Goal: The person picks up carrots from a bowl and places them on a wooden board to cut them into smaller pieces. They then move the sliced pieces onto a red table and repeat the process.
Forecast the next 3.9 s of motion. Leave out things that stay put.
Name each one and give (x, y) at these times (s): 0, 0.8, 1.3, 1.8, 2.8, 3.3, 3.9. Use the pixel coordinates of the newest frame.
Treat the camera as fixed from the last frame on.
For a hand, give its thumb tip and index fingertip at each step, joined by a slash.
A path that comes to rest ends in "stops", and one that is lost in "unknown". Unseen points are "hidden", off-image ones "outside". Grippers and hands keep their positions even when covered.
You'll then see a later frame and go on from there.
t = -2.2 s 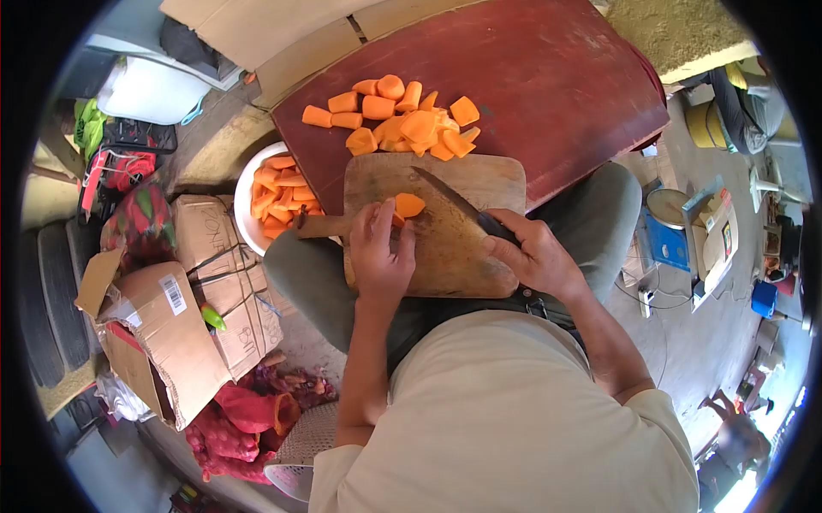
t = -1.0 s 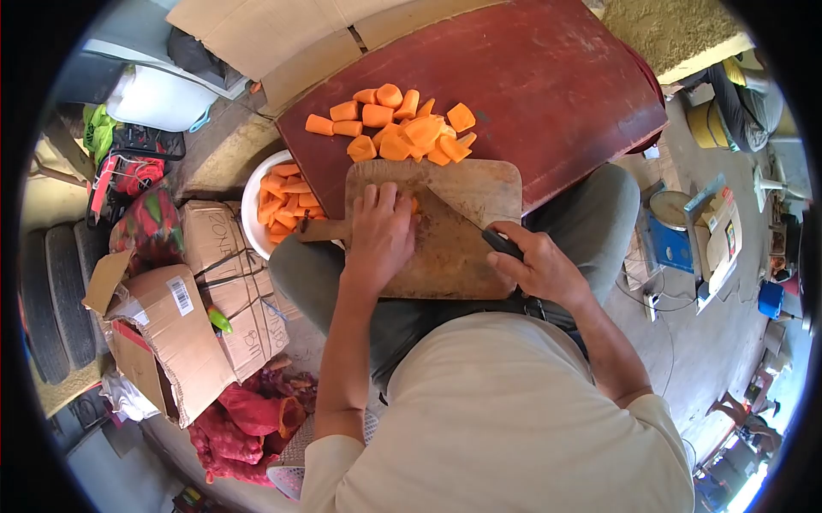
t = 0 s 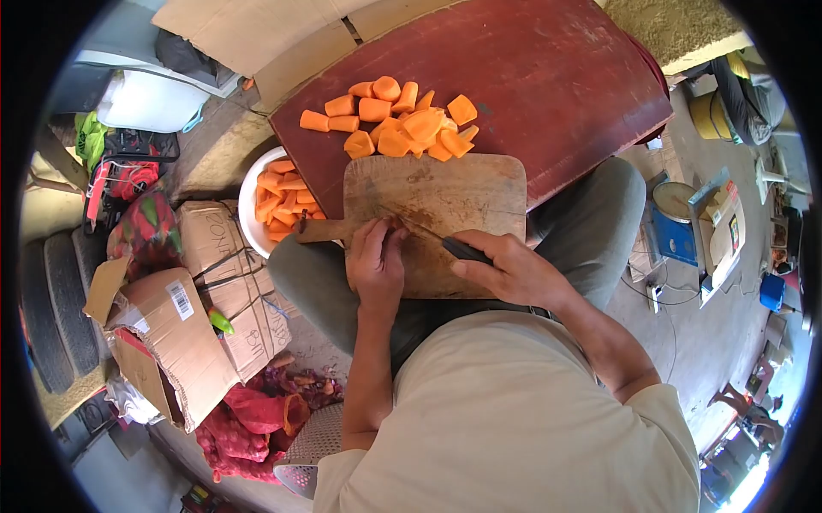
black-handled knife: (439, 239) (445, 247) (438, 256) (455, 251) (488, 242) (489, 226) (527, 142)
flat carrot piece: (392, 227) (394, 225) (390, 229) (392, 225) (397, 219) (417, 160) hidden
left hand: (399, 232)/(391, 221) (395, 231)/(387, 224) (387, 235)/(386, 224) (385, 231)/(383, 220) (390, 223)/(385, 214) (368, 181)/(362, 170) (386, 197)/(379, 186)
right hand: (456, 267)/(456, 246) (464, 280)/(459, 254) (457, 283)/(456, 258) unknown

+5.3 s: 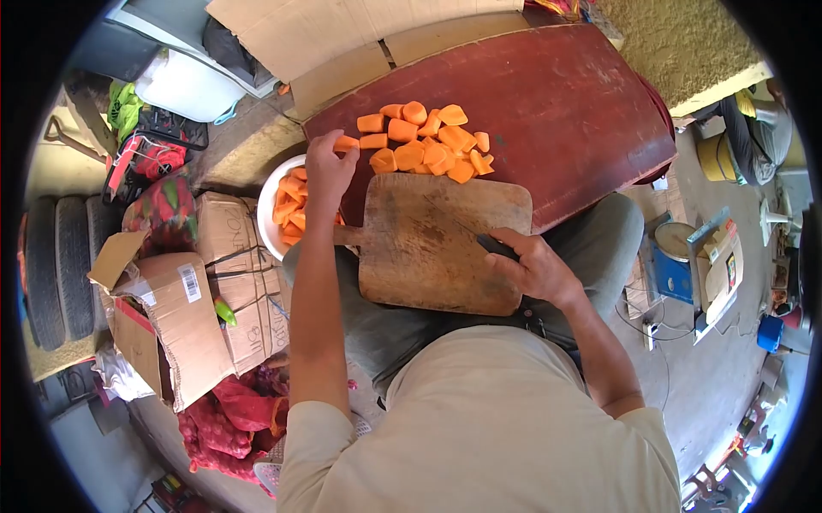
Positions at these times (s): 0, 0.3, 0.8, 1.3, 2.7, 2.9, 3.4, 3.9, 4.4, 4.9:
black-handled knife: (479, 237) (470, 234) (451, 252) (461, 241) (454, 246) (450, 263) (443, 264) (440, 261) (431, 252) (441, 265)
tapered carrot chunk: (344, 144) (408, 226) (400, 236) stops
left hand: (356, 146)/(341, 132) (408, 228)/(400, 212) (312, 181)/(306, 174) (313, 136)/(330, 137) (406, 253)/(404, 234) stops
right hand: (490, 259)/(487, 234) (484, 265)/(486, 242) (465, 277)/(464, 260) (479, 263)/(476, 258) (467, 272)/(467, 253) (471, 298)/(466, 267) (468, 293)/(460, 263) (458, 289)/(456, 260) (451, 279)/(446, 251) (461, 294)/(452, 261)

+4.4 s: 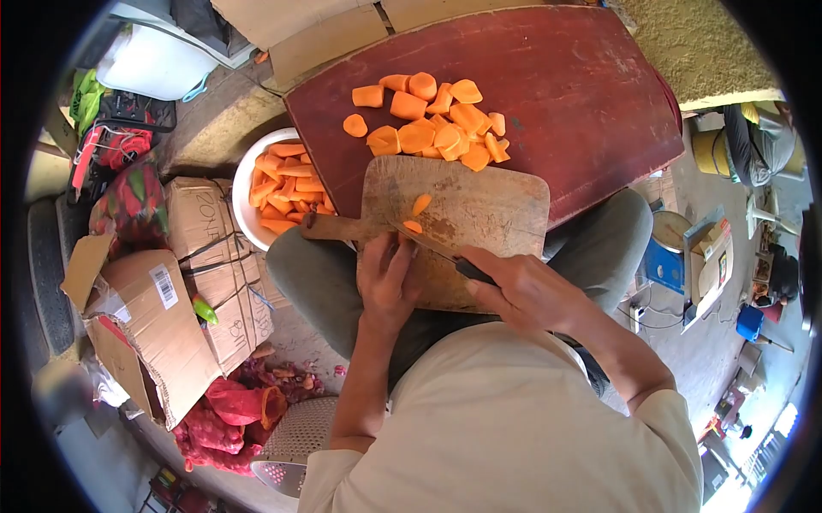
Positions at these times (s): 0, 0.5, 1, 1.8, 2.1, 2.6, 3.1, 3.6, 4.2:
black-handled knife: (450, 256) (465, 276) (448, 247) (444, 253) (456, 272) (461, 278) (458, 277) (454, 256) (457, 278)
right hand: (474, 290)/(465, 255) (488, 310)/(477, 270) (466, 276)/(461, 245) (469, 287)/(460, 254) (478, 304)/(469, 266) (487, 311)/(477, 275) (478, 308)/(468, 271) (474, 288)/(470, 257) (478, 311)/(472, 274)

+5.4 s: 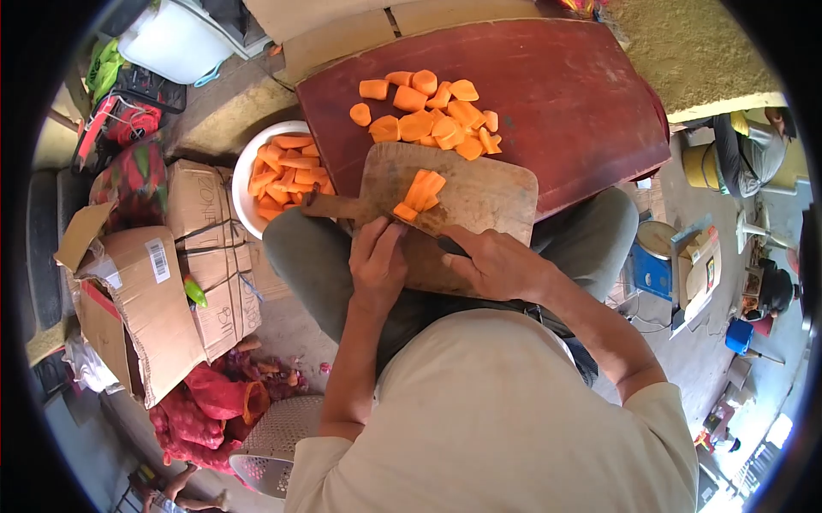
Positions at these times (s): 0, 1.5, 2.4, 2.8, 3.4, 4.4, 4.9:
black-handled knife: (434, 232) (457, 226) (491, 200) (494, 162) (487, 232) (483, 224) (473, 225)
thick carrot chunk: (410, 99) (410, 99) (410, 99) (410, 99) (414, 99) (423, 205) (404, 201)
bunch of carrot slices: (425, 190) (425, 190) (449, 159) (465, 128) stops
left hand: (393, 234)/(398, 223) (410, 225)/(405, 211) (406, 141)/(400, 132) (386, 156)/(377, 144) (419, 103)/(405, 80) (422, 212)/(411, 192) (414, 217)/(397, 193)
right hand: (447, 261)/(444, 234) (470, 250)/(465, 235) (510, 220)/(495, 193) (504, 187)/(497, 165) (500, 260)/(495, 234) (498, 251)/(492, 231) (489, 246)/(481, 226)

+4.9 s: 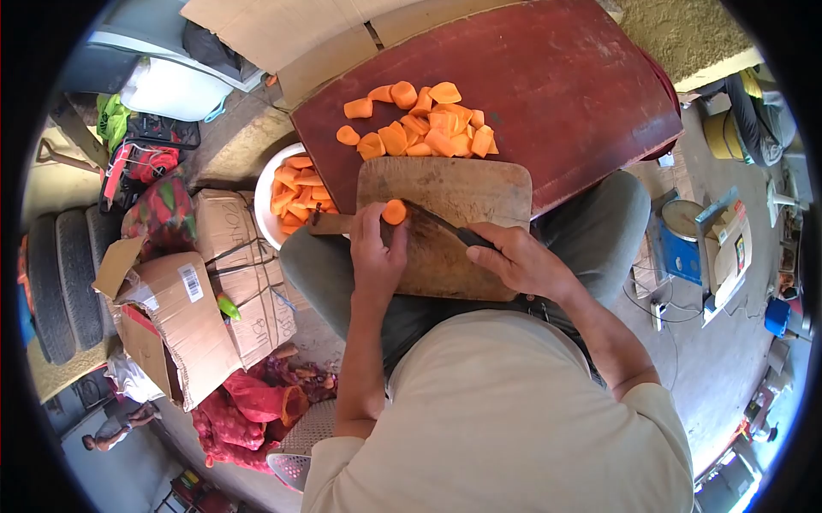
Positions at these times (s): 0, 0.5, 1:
black-handled knife: (455, 231) (453, 238) (460, 256)
left hand: (405, 227)/(385, 207) (412, 228)/(398, 211) (406, 237)/(402, 217)
right hand: (471, 251)/(466, 231) (473, 266)/(469, 243) (482, 289)/(474, 254)

